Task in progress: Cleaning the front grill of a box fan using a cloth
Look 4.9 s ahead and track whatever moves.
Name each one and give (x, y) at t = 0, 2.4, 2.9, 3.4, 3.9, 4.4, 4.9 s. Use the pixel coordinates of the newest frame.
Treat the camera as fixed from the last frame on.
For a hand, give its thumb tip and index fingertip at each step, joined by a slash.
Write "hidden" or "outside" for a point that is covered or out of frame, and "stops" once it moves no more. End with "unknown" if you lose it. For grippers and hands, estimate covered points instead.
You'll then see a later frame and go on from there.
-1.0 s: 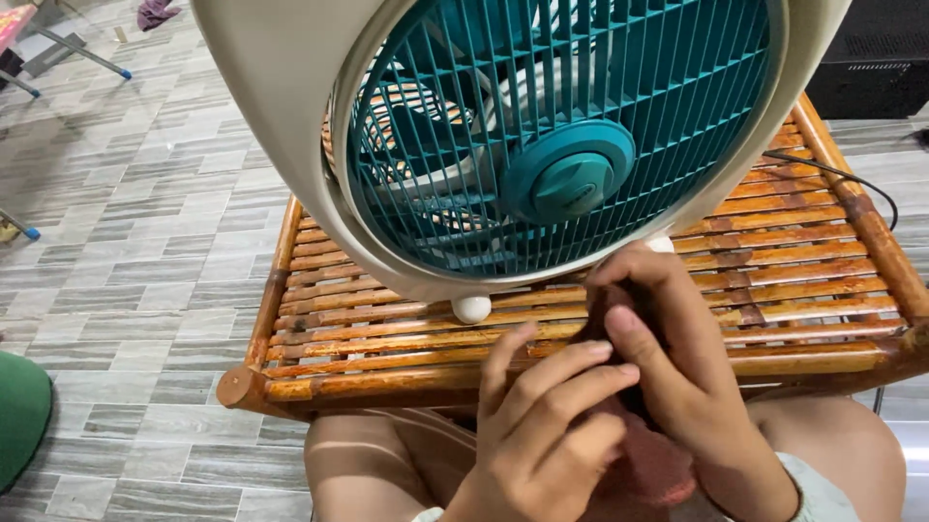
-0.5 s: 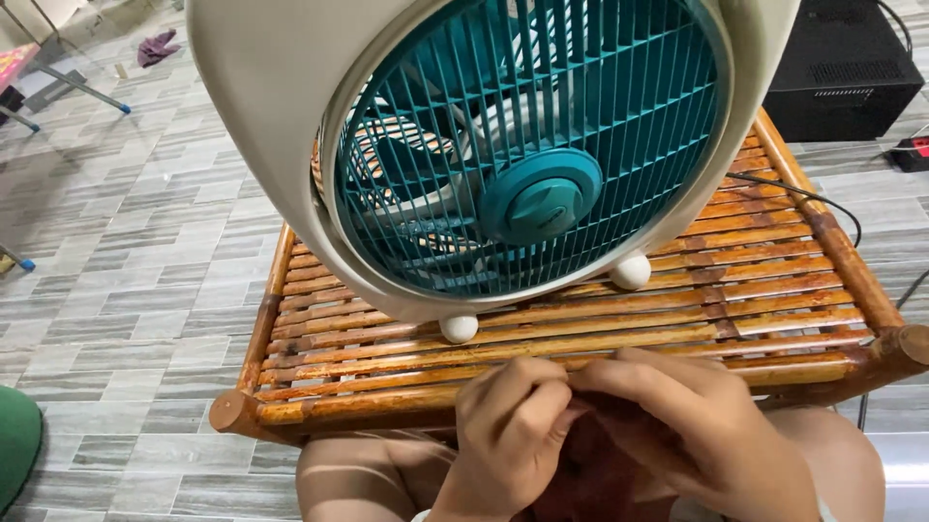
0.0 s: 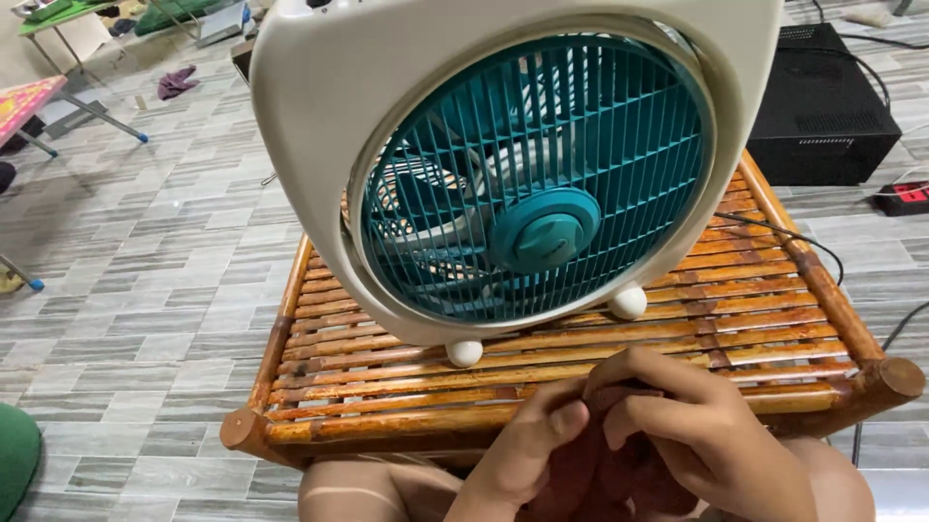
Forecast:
brown cloth: (610, 464) (470, 336) (469, 343) (480, 360) (486, 371) (493, 369) (495, 366)
white and teal box fan: (523, 162) hidden hidden (546, 173) (537, 178) stops
left hand: (584, 412)/(625, 389) (467, 229)/(449, 219) (470, 231)/(452, 225) (473, 243)/(461, 241) (462, 234)/(454, 238) (467, 241)/(462, 239) (470, 226)/(464, 223)

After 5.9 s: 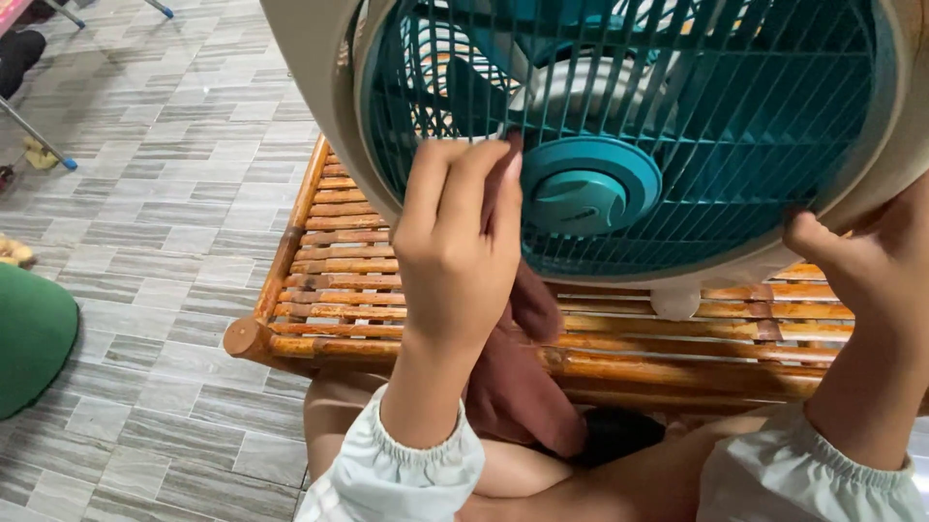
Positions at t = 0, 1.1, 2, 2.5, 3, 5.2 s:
brown cloth: (515, 334) (508, 321) (506, 342) (516, 348) (511, 339) (472, 318)
left hand: (510, 164)/(507, 152) (497, 152)/(486, 140) (501, 174)/(484, 176) (489, 200)/(485, 180) (490, 169)/(488, 149) (451, 182)/(438, 168)
right hand: (797, 224)/(862, 131) (801, 225)/(856, 164) (815, 236)/(814, 226) (803, 235)/(800, 246) (811, 235)/(819, 250) unknown

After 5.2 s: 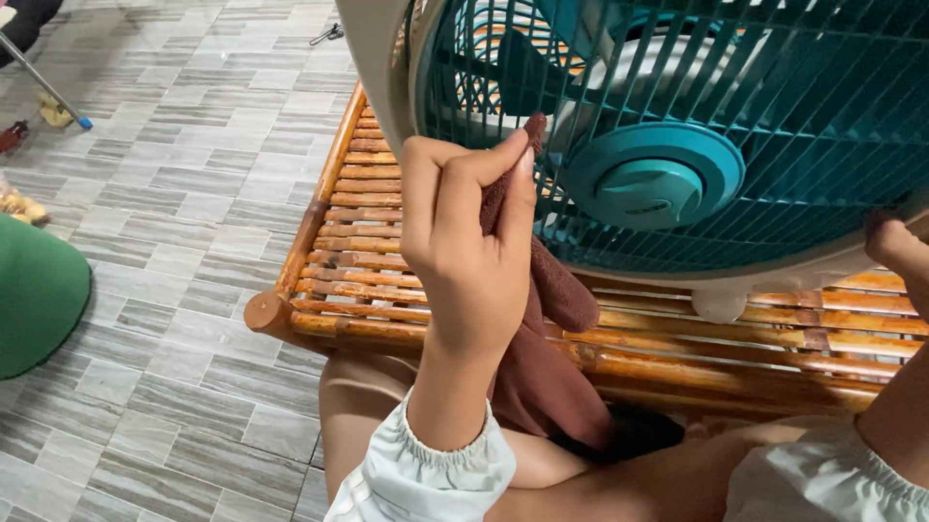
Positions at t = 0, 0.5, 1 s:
brown cloth: (540, 312) (548, 294) (546, 307)
left hand: (526, 159)/(519, 142) (556, 116)/(545, 101) (548, 133)/(540, 123)

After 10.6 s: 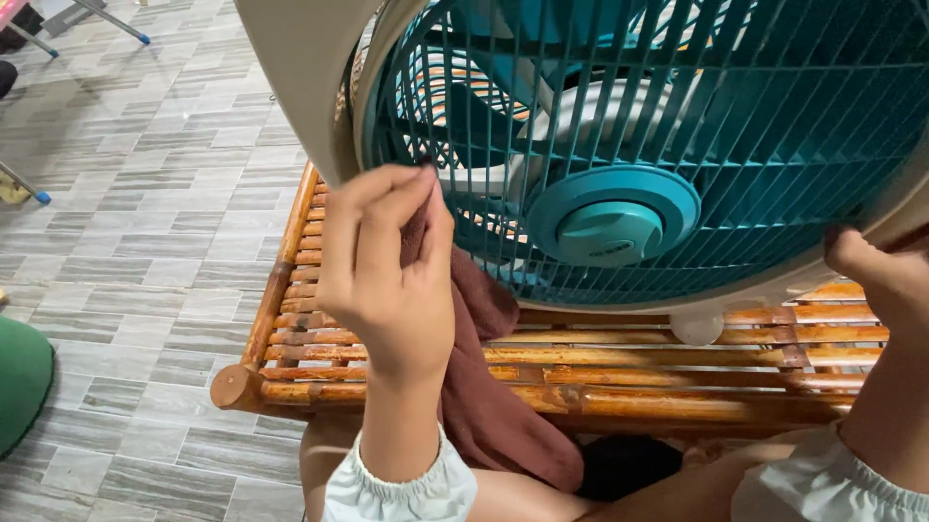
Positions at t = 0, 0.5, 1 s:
left hand: (435, 184)/(430, 175) (440, 202)/(424, 195) (441, 189)/(430, 175)

